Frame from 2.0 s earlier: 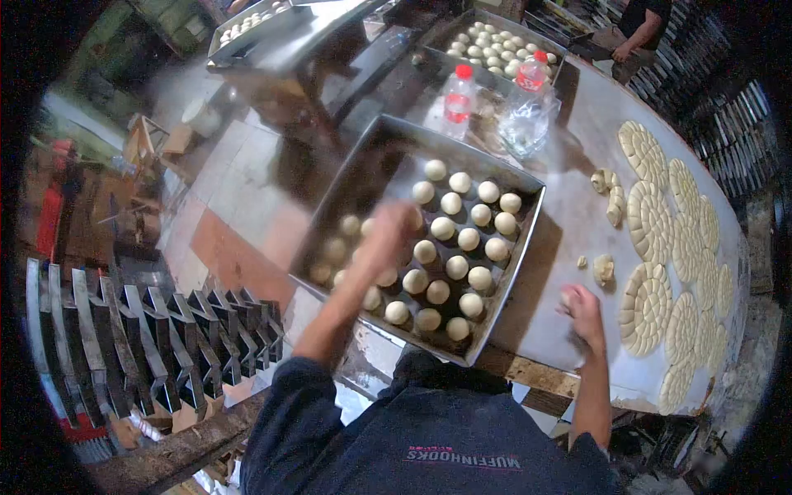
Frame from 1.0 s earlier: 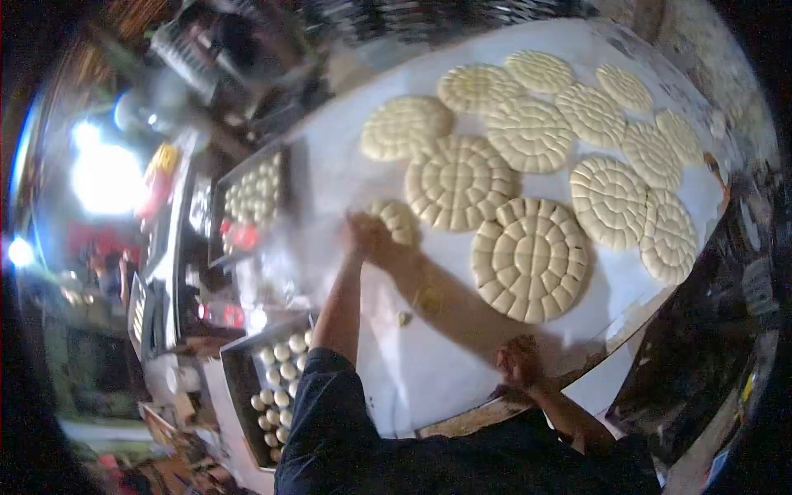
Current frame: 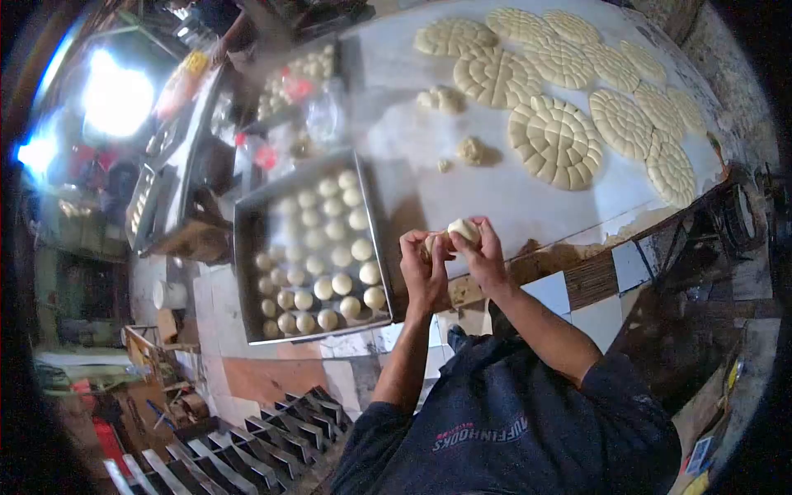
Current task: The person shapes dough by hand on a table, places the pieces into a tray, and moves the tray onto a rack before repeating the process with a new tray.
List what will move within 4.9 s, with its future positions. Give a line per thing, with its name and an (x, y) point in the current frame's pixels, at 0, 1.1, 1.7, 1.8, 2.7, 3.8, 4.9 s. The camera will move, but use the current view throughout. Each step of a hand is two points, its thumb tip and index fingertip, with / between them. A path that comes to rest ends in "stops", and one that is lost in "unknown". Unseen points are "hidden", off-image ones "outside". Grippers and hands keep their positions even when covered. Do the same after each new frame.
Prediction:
dough ball: (432, 246) hidden hidden hidden (252, 236) hidden hidden
dough ball: (463, 231) hidden hidden hidden (291, 233) hidden hidden
dough ball: hidden hidden hidden hidden hidden (419, 170) (517, 210)
left hand: (438, 234)/(428, 229) (428, 209)/(426, 200) (447, 182)/(441, 174) (464, 207)/(466, 191) (260, 241)/(240, 224) (421, 166)/(408, 169) (443, 235)/(442, 230)
right hand: (453, 230)/(462, 220) (514, 196)/(511, 184) (475, 180)/(478, 177) (488, 212)/(481, 204) (286, 231)/(283, 222) (527, 197)/(532, 195) (514, 208)/(517, 197)

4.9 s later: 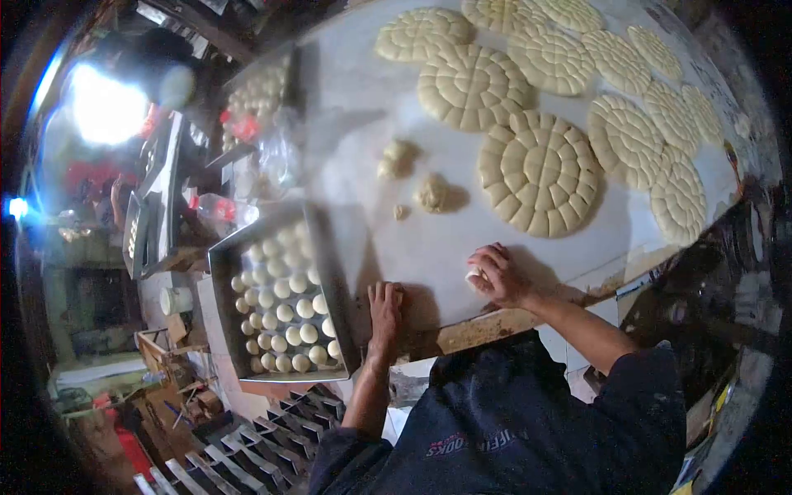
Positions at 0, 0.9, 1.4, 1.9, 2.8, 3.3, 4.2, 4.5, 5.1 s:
dough ball: (475, 276) hidden hidden (460, 248) hidden hidden hidden hidden hidden
dough ball: hidden (386, 168) (386, 168) (386, 168) (386, 168) (380, 183) hidden hidden hidden
dough ball: hidden (395, 151) (395, 151) (395, 151) (395, 151) (394, 187) hidden hidden hidden
left hand: (399, 293)/(398, 286) (377, 236)/(372, 231) (382, 230)/(376, 223) (256, 284)/(249, 267) (358, 205)/(347, 168) (403, 177)/(375, 167) (353, 476)/(343, 467) (386, 489)/(385, 491) (414, 477)/(413, 479)
right hand: (473, 274)/(477, 259) (440, 242)/(442, 235) (435, 226)/(438, 219) (449, 240)/(454, 239) (446, 261)/(450, 256) (485, 268)/(487, 265) (223, 494)/(217, 494) outside unknown

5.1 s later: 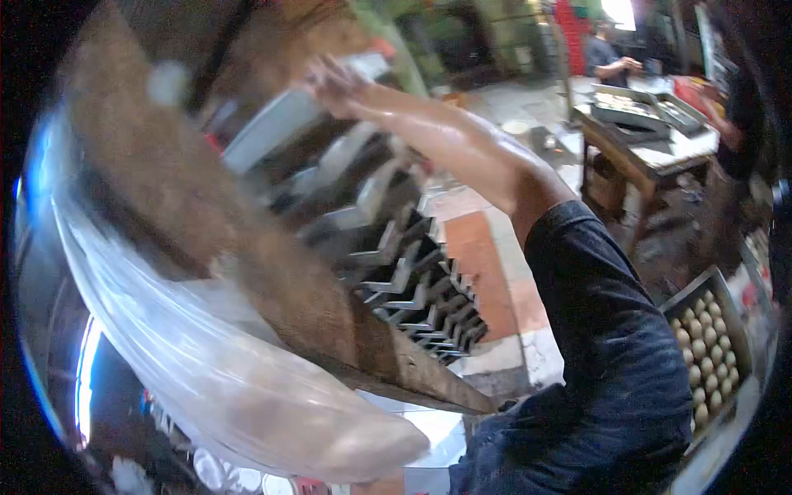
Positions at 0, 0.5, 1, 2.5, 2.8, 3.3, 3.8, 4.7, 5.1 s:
metal baking tray with dark round marks: (297, 111) (602, 128) (741, 347) (708, 354) stops
left hand: (417, 474)/(410, 468) (423, 487)/(419, 483) (466, 464)/(463, 463) unknown
right hand: (316, 97)/(294, 85) (733, 194)/(755, 134) unknown

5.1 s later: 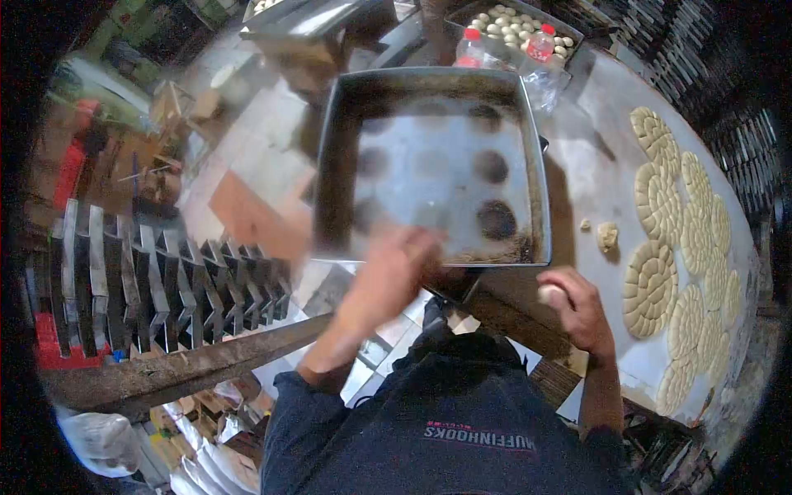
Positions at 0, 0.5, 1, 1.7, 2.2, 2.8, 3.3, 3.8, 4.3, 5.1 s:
dough ball: hidden (379, 226) (347, 235) stops
dough ball: (551, 295) (463, 259) (382, 226) stops
dough ball: hidden hidden hidden (589, 275) (554, 307) hidden hidden hidden hidden (418, 233)
dough ball: hidden hidden hidden (576, 279) (557, 306) hidden hidden hidden (548, 287) (455, 229)
left hand: (430, 274)/(445, 247) (425, 238)/(418, 198) (626, 278)/(616, 264) (595, 280)/(590, 259) (558, 307)/(554, 298) (584, 275)/(583, 256) (578, 254)/(577, 248) (584, 257)/(583, 244) (445, 252)/(455, 223) (618, 307)/(616, 288)
right hand: (552, 290)/(550, 276) (544, 267)/(548, 264) (644, 352)/(645, 354) (644, 352)/(644, 354) (566, 316)/(568, 312) (582, 304)/(589, 295) (579, 298)/(584, 289) (585, 280)/(587, 277) (550, 278)/(549, 263) (629, 348)/(630, 351)

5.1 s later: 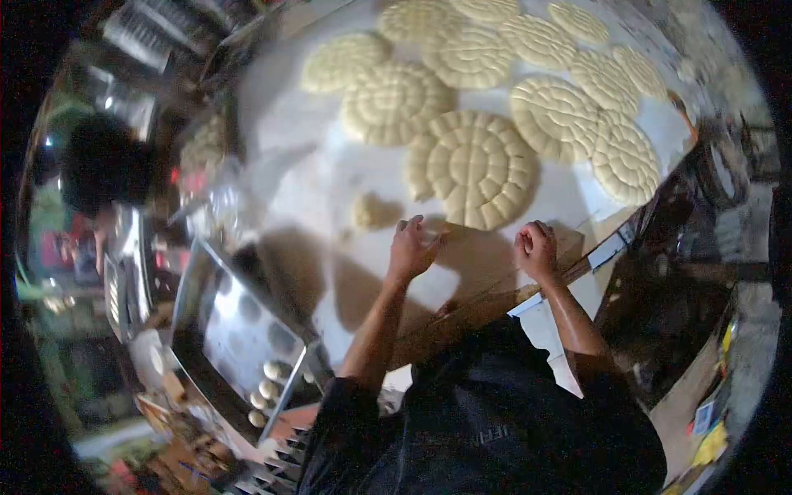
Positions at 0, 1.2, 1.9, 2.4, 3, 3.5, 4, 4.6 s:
dough ball: hidden (367, 332) hidden hidden (375, 350) (282, 351) stops
dough ball: hidden (400, 299) hidden hidden (442, 264) (287, 336) stops
left hand: (445, 240)/(428, 226) (369, 332)/(366, 322) (391, 277)/(384, 273) (383, 283)/(374, 275) (373, 368)/(367, 341) (286, 355)/(269, 335) (436, 224)/(417, 208) (392, 188)/(378, 190)
right hand: (518, 233)/(522, 234) (406, 309)/(417, 291) (423, 300)/(417, 288) (423, 288)/(418, 278) (423, 268)/(427, 267) (281, 359)/(270, 346) (491, 253)/(489, 244) (480, 251)/(485, 249)

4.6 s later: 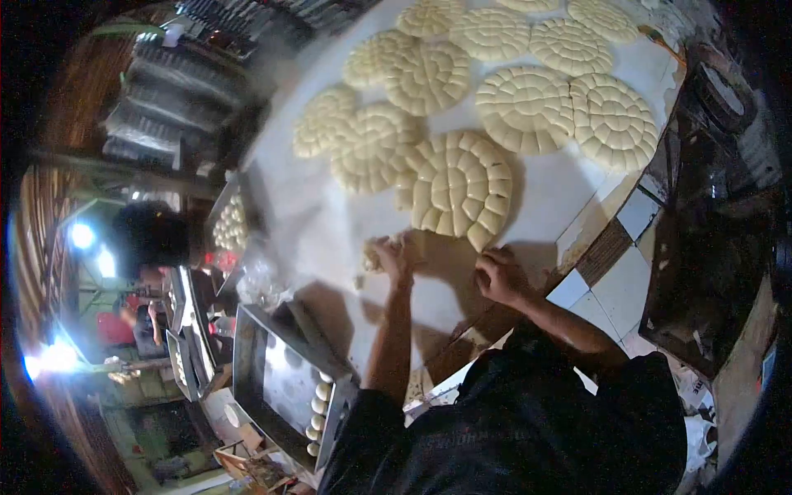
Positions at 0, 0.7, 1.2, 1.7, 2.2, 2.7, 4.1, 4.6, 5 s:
dough ball: (394, 247) (383, 367) hidden hidden hidden (304, 372) stops
dough ball: (417, 247) (444, 289) hidden hidden hidden (308, 369) (309, 362) stops
dough ball: hidden hidden hidden hidden hidden hidden (394, 276) (387, 354) hidden
dough ball: hidden hidden hidden hidden hidden hidden (410, 271) (411, 334) hidden
left hand: (389, 230)/(381, 233) (392, 363)/(382, 358) (394, 299)/(386, 303) (394, 303)/(386, 297) (393, 324)/(384, 312) (307, 376)/(294, 363) (388, 270)/(390, 261) (385, 352)/(377, 347) (382, 325)/(368, 326)
right hand: (478, 269)/(482, 265) (426, 308)/(433, 290) (413, 317)/(413, 308) (431, 313)/(426, 303) (416, 308)/(414, 306) (286, 390)/(278, 382) (486, 257)/(489, 254) (414, 325)/(414, 317) (448, 291)/(448, 278)

